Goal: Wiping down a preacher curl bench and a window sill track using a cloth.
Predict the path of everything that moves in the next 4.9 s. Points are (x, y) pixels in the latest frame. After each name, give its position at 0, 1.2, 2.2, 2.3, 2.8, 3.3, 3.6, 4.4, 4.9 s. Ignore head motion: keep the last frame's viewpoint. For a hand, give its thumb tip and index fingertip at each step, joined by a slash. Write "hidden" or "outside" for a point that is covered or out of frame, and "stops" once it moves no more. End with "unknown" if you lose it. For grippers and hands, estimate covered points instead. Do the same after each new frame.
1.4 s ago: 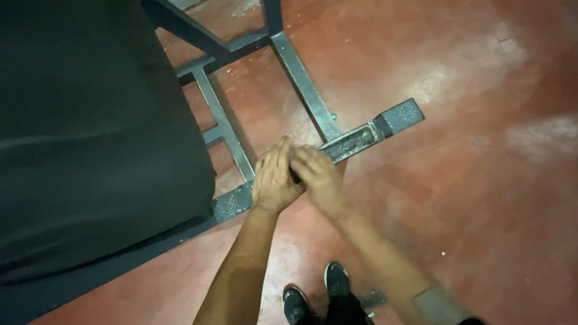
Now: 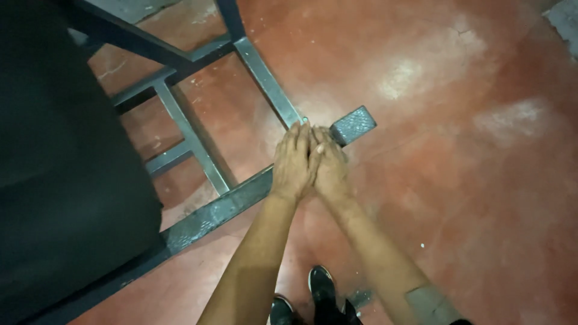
gray cleaning cloth: hidden (359, 133) (387, 123) (388, 125) (388, 116) (384, 114) (358, 134) (325, 141) (319, 156)
left hand: (321, 147)/(305, 122) (348, 178)/(334, 127) (344, 145)/(348, 99) (350, 147)/(350, 97) (404, 116)/(372, 64) (395, 103)/(363, 76) (365, 117)/(335, 94) (327, 127)/(298, 115) (327, 133)/(301, 124)
right hand: (308, 152)/(310, 129) (370, 120)/(380, 105) (383, 130)/(408, 112) (381, 130)/(404, 112) (375, 122)/(400, 101) (371, 121)/(392, 104) (352, 140)/(364, 125) (324, 150)/(342, 139) (340, 155)/(350, 154)

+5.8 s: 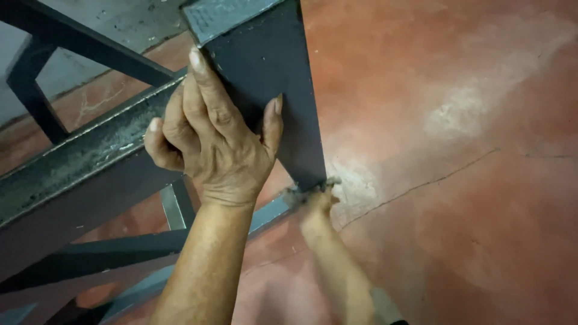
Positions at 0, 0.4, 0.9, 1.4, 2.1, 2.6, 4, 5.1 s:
gray cleaning cloth: (309, 190) (301, 139) (325, 148) (335, 128) (278, 186) (75, 315) (233, 223) (260, 224)
left hand: (269, 102)/(197, 70) (257, 115)/(197, 78) (262, 127)/(245, 74) (322, 172)/(325, 143) (295, 224)/(278, 198) outside (253, 261)/(233, 237) (251, 257)/(238, 236)
right hand: (327, 186)/(321, 181) (293, 158)/(306, 130) (323, 143)/(340, 119) (326, 137)/(330, 121) (281, 198)/(279, 178) outside/(75, 302) (238, 239)/(230, 221) (270, 232)/(267, 227)

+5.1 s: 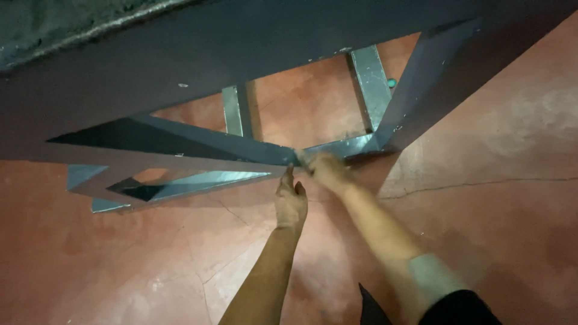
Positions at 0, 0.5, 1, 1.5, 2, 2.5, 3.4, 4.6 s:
gray cleaning cloth: (304, 160) (340, 138) (303, 171) (255, 179) (311, 171) (294, 174) (182, 181) (299, 184)
left hand: (297, 185)/(289, 162) (298, 180)/(283, 157) (303, 175)/(310, 179) (264, 182)/(250, 180) (298, 158)/(295, 150) (286, 157)/(278, 149) (179, 185)/(160, 171) (211, 308)/(95, 259)
right hand: (313, 170)/(310, 165) (328, 151)/(330, 142) (310, 185)/(299, 175) (283, 186)/(273, 169) (306, 180)/(314, 167) (294, 169)/(292, 158) (279, 212)/(275, 157) unknown

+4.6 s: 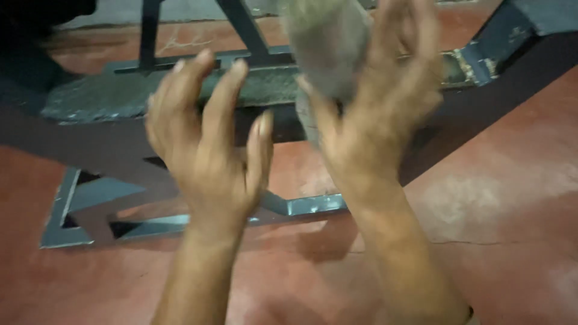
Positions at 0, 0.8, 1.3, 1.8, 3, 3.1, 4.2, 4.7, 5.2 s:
gray cleaning cloth: (327, 54) (334, 96) (410, 101) outside hidden hidden hidden hidden hidden
left hand: (270, 112)/(240, 68) (305, 123)/(292, 95) (303, 152)/(299, 88) (503, 283)/(486, 81) unknown
right hand: (319, 90)/(389, 32) (328, 122)/(332, 102) (427, 159)/(410, 97) unknown

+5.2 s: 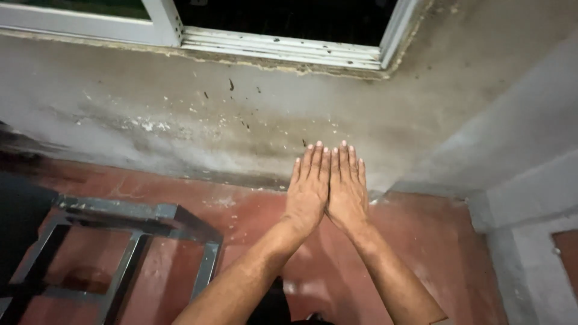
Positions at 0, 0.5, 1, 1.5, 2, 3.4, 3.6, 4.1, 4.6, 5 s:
gray cleaning cloth: hidden (353, 95) (365, 60) (368, 59) (354, 48) (331, 50) (331, 46) stops
left hand: (321, 184)/(324, 150) (344, 94)/(354, 53) (358, 52)/(362, 38) (359, 50)/(360, 34) (341, 30)/(342, 2) (326, 7)/(330, 2) stops
right hand: (329, 180)/(337, 148) (347, 97)/(364, 56) (367, 76)/(371, 48) (377, 57)/(375, 38) (374, 34)/(373, 14) (333, 43)/(335, 36) (330, 39)/(335, 34) (332, 36)/(337, 31) stops

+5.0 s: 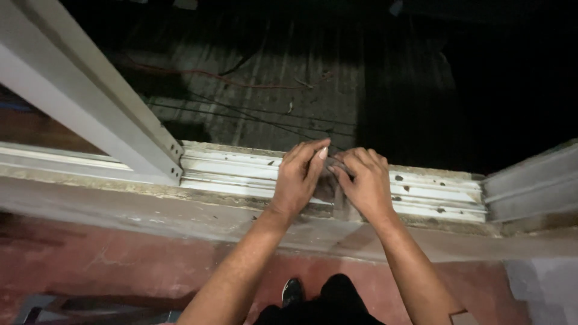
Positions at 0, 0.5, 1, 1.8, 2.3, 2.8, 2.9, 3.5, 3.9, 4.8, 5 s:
gray cleaning cloth: (331, 186) (322, 184) (326, 187) (302, 175) (320, 189) (315, 178) (316, 177) (315, 182) (286, 179) (225, 180) (228, 188)
left hand: (323, 153)/(325, 142) (304, 144)/(310, 130) (297, 144)/(304, 134) (317, 174)/(314, 154) (342, 222)/(325, 175) (320, 208)/(318, 175) (311, 213)/(316, 186) (328, 218)/(320, 183) (286, 211)/(288, 183) (227, 198)/(216, 174) (233, 216)/(220, 187)
right hand: (334, 170)/(338, 159) (326, 166)/(319, 156) (328, 173)/(328, 163) (306, 178)/(304, 159) (333, 190)/(325, 161) (324, 195)/(320, 173) (327, 200)/(324, 180) (333, 217)/(330, 185) (306, 210)/(299, 184) (243, 194)/(227, 170) (251, 202)/(235, 181)

